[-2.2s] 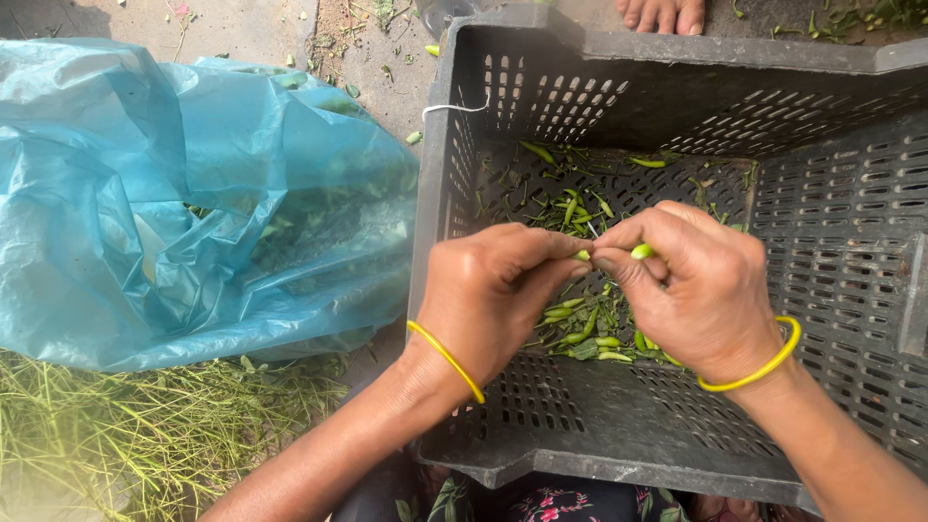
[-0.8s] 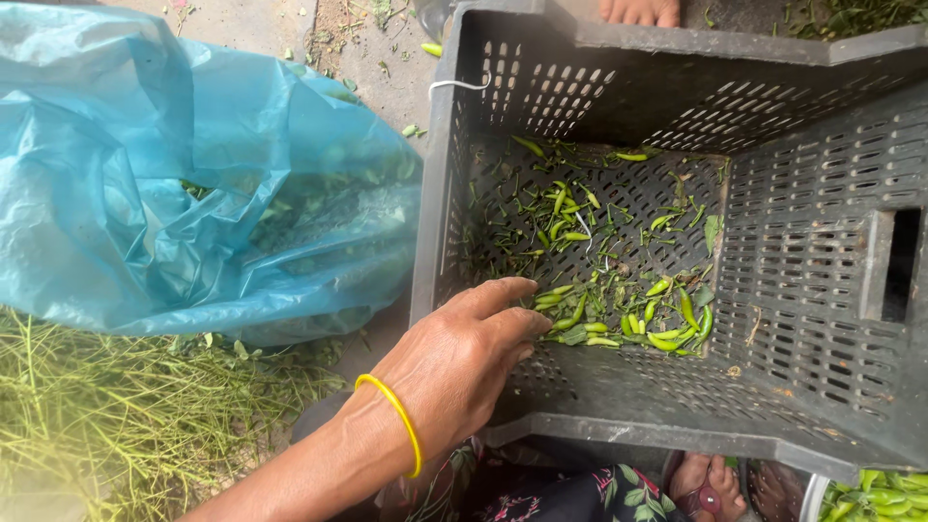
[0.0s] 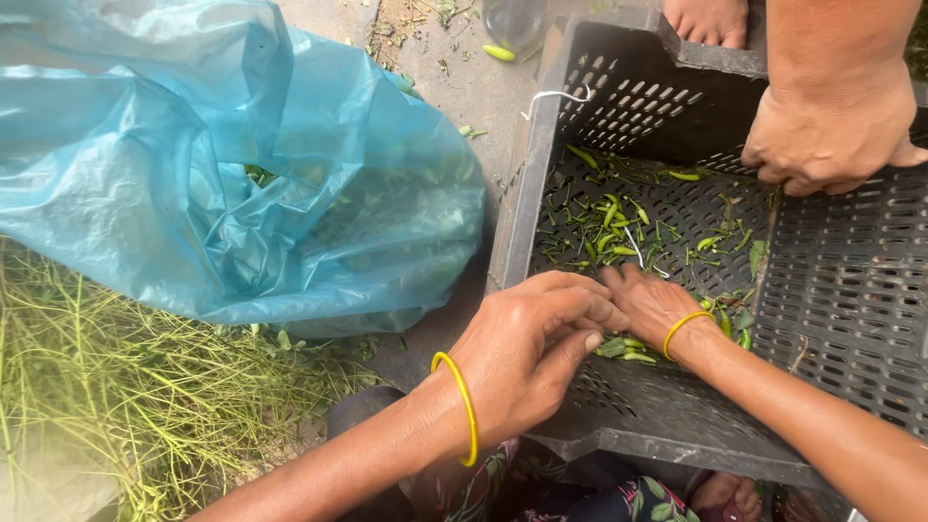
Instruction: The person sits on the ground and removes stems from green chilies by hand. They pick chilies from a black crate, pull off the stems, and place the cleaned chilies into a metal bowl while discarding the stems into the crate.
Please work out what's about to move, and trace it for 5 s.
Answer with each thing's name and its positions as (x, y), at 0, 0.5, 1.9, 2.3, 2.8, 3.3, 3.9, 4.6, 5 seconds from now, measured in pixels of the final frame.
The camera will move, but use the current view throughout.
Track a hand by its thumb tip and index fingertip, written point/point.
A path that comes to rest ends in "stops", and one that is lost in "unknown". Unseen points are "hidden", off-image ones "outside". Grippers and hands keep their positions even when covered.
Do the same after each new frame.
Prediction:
long green chili: hidden (645, 257) (613, 263) (604, 258) (632, 288) (608, 264) (628, 290) (736, 270) (675, 273)
short green chili: hidden (657, 239) (636, 267) (646, 246) (643, 257) (694, 262) (711, 253) (735, 240) hidden
small green leaf: hidden hidden hidden hidden hidden hidden hidden (620, 264) (579, 218)
left hand: (591, 339)/(613, 320) (631, 288)/(628, 219) (633, 281)/(643, 278) (625, 277)/(629, 253) (633, 296)/(640, 285) (626, 278)/(611, 287) (627, 299)/(630, 286) (626, 279)/(635, 278) (604, 241)/(605, 224)
right hand: (608, 302)/(609, 281) (653, 276)/(621, 244) (685, 230)/(679, 213) (642, 250)/(639, 227) (656, 242)/(633, 246) (631, 263)/(628, 247) (648, 256)/(628, 266) (767, 210)/(746, 209) (605, 273)/(605, 257)

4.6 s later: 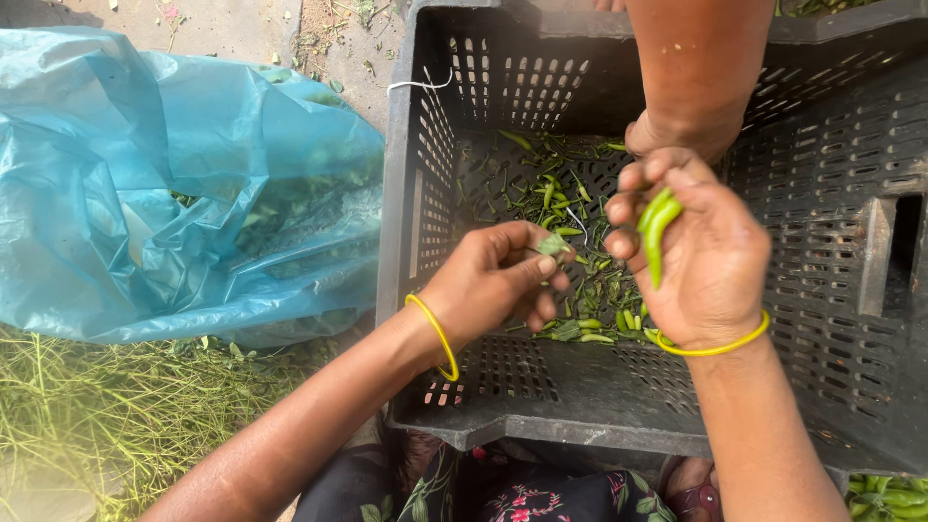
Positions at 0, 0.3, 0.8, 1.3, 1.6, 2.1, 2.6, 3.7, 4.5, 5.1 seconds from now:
long green chili: (657, 239) (607, 249) hidden hidden hidden hidden hidden hidden hidden hidden
small green leaf: (552, 245) (504, 203) (510, 209) hidden hidden hidden hidden hidden hidden hidden
bunch of green chilies: hidden hidden hidden hidden hidden hidden hidden (553, 229) (557, 218) (422, 200)
left hand: (557, 260)/(571, 258) (529, 224)/(534, 206) (530, 223)/(521, 181) (533, 277)/(548, 213) (534, 287)/(537, 207) (536, 289)/(553, 223) (525, 290)/(540, 235) (536, 250)/(558, 222) (544, 227)/(560, 204) (437, 168)/(460, 159)
right hand: (678, 173)/(660, 175) (535, 256)/(539, 240) (541, 253)/(545, 234) unknown

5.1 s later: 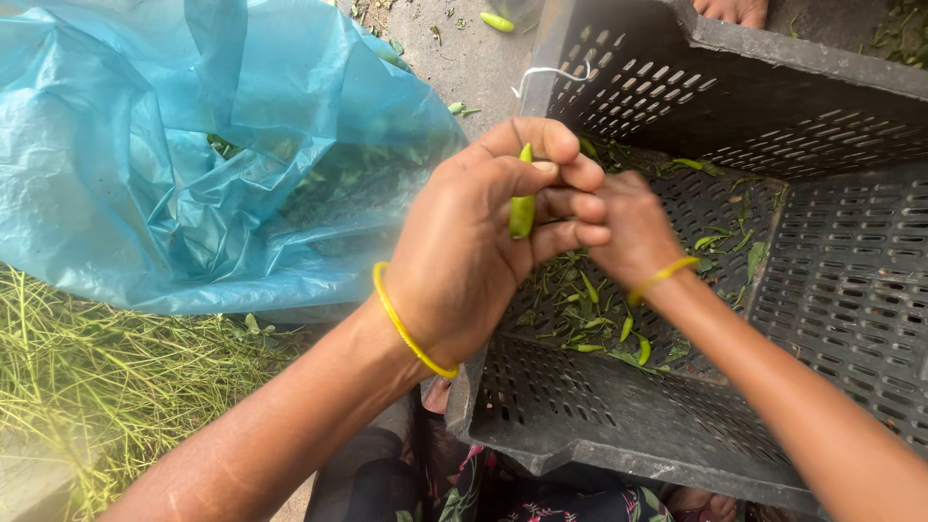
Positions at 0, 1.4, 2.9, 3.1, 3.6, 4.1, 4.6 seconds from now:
bunch of green chilies: (522, 200) (674, 193) (623, 189) (619, 173) (614, 154) (602, 166) (601, 146)
green chili: hidden hidden (670, 200) (689, 207) (675, 244) (716, 199) hidden
pointed green chili: hidden hidden (653, 182) (651, 152) (661, 168) (664, 169) hidden
left hand: (547, 168)/(577, 163) (676, 210)/(703, 227) (646, 196)/(626, 196) (649, 178)/(643, 179) (653, 145)/(671, 162) (635, 184)/(642, 178) (636, 122)/(642, 169)
right hand: (572, 197)/(563, 190) (658, 201)/(659, 187) (691, 176)/(662, 162) (690, 180)/(666, 175) (672, 205)/(656, 210) (693, 191)/(677, 167) (673, 195)/(677, 163)

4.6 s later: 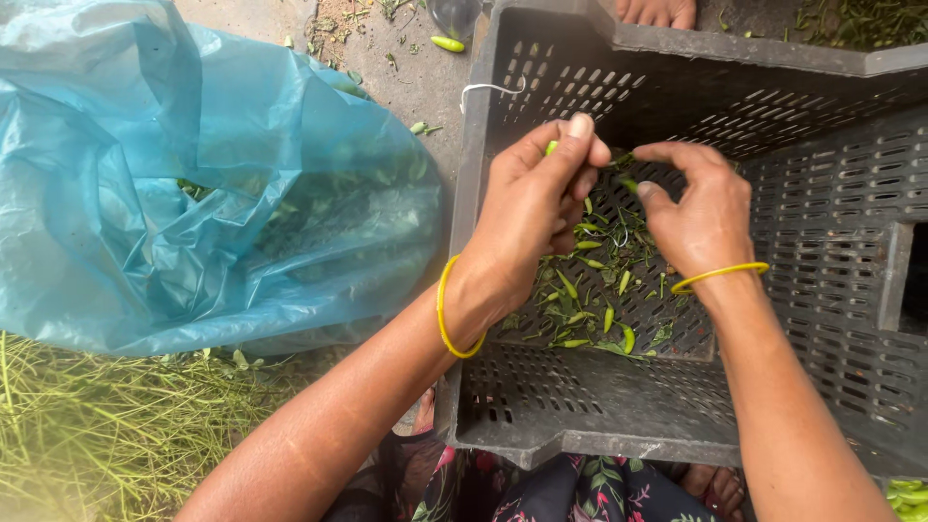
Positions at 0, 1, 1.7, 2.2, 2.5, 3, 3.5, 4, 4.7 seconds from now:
bunch of green chilies: (552, 148) (567, 178) (607, 180) (555, 148) (567, 146) (566, 168) (573, 158) (557, 153) (567, 184)
green chili: hidden hidden (653, 141) (637, 139) (590, 135) (580, 162) hidden hidden hidden
left hand: (580, 123)/(594, 165) (572, 108)/(584, 157) (609, 161)/(609, 179) (586, 148)/(590, 150) (610, 139)/(599, 131) (578, 118)/(593, 149) (619, 144)/(628, 136) (611, 130)/(624, 125) (594, 101)/(578, 162)
right hand: (633, 186)/(632, 156) (538, 163)/(530, 191) (627, 155)/(624, 149) (622, 153)/(608, 144) (613, 165)/(596, 156) (598, 239)/(601, 226) (579, 215)/(582, 217) (598, 160)/(595, 158) (516, 275)/(517, 260)

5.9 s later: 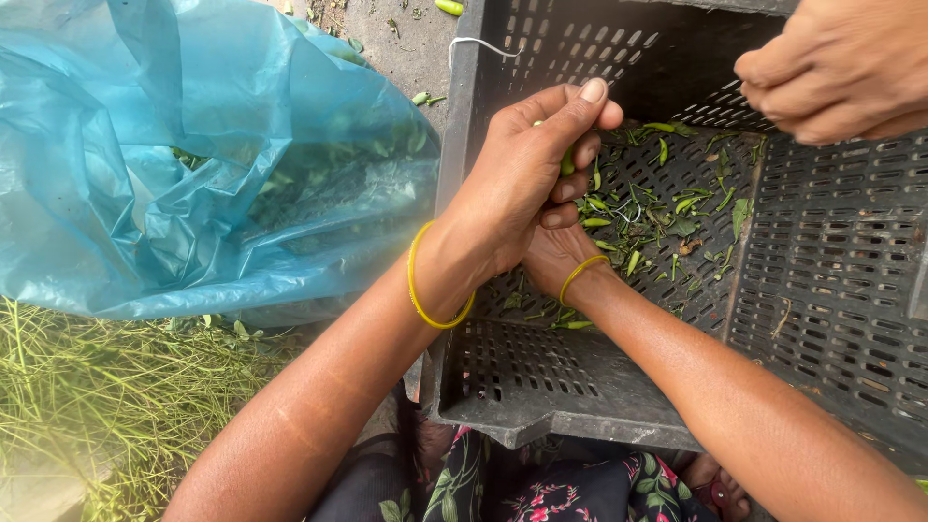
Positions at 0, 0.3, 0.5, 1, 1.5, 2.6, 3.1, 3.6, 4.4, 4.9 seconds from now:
bunch of green chilies: (566, 160) (562, 123) (595, 135) (548, 115) (610, 122) hidden (638, 189) (594, 155) (656, 164) (626, 168)
left hand: (598, 87)/(608, 127) (628, 101)/(617, 102) (604, 140)/(595, 132) (627, 77)/(644, 64) (604, 59)/(623, 119) (717, 186)/(692, 191) (681, 182)/(688, 205) (652, 151)/(638, 172) (662, 182)/(647, 176) (684, 172)/(687, 181)
right hand: (522, 235)/(510, 219) (577, 142)/(582, 149) (620, 111)/(616, 117) (609, 108)/(587, 109) (620, 207)/(614, 192) (746, 154)/(741, 180) (620, 268)/(623, 233) (603, 273)/(594, 253) (682, 153)/(672, 149) (637, 296)/(623, 282)

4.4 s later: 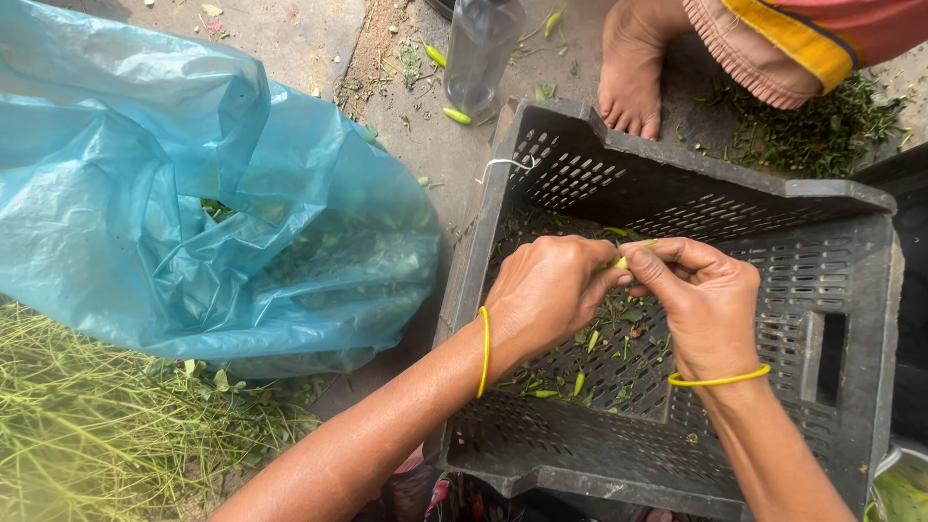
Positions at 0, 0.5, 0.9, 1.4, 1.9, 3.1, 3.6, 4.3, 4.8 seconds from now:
bunch of green chilies: (619, 262) (599, 263) (582, 266) (587, 255) (573, 287) (574, 238) (559, 228) (553, 247) (575, 259)
small green chili: (579, 383) (579, 383) (567, 360) (635, 271) (597, 264) hidden hidden hidden hidden
left hand: (624, 277)/(611, 271) (643, 272)/(644, 279) (619, 251)/(613, 270) (626, 251)/(620, 274) (604, 247)/(617, 273) (607, 253)/(599, 243) (604, 227)/(616, 224) (596, 252)/(588, 258) (599, 263)/(595, 254)
right hand: (637, 256)/(629, 251) (590, 372)/(578, 358) (583, 363)/(578, 347) (638, 294)/(640, 286) (544, 393)/(527, 384) (621, 258)/(612, 247) (565, 274)/(571, 269) (546, 280)/(549, 278) (616, 269)/(616, 249)

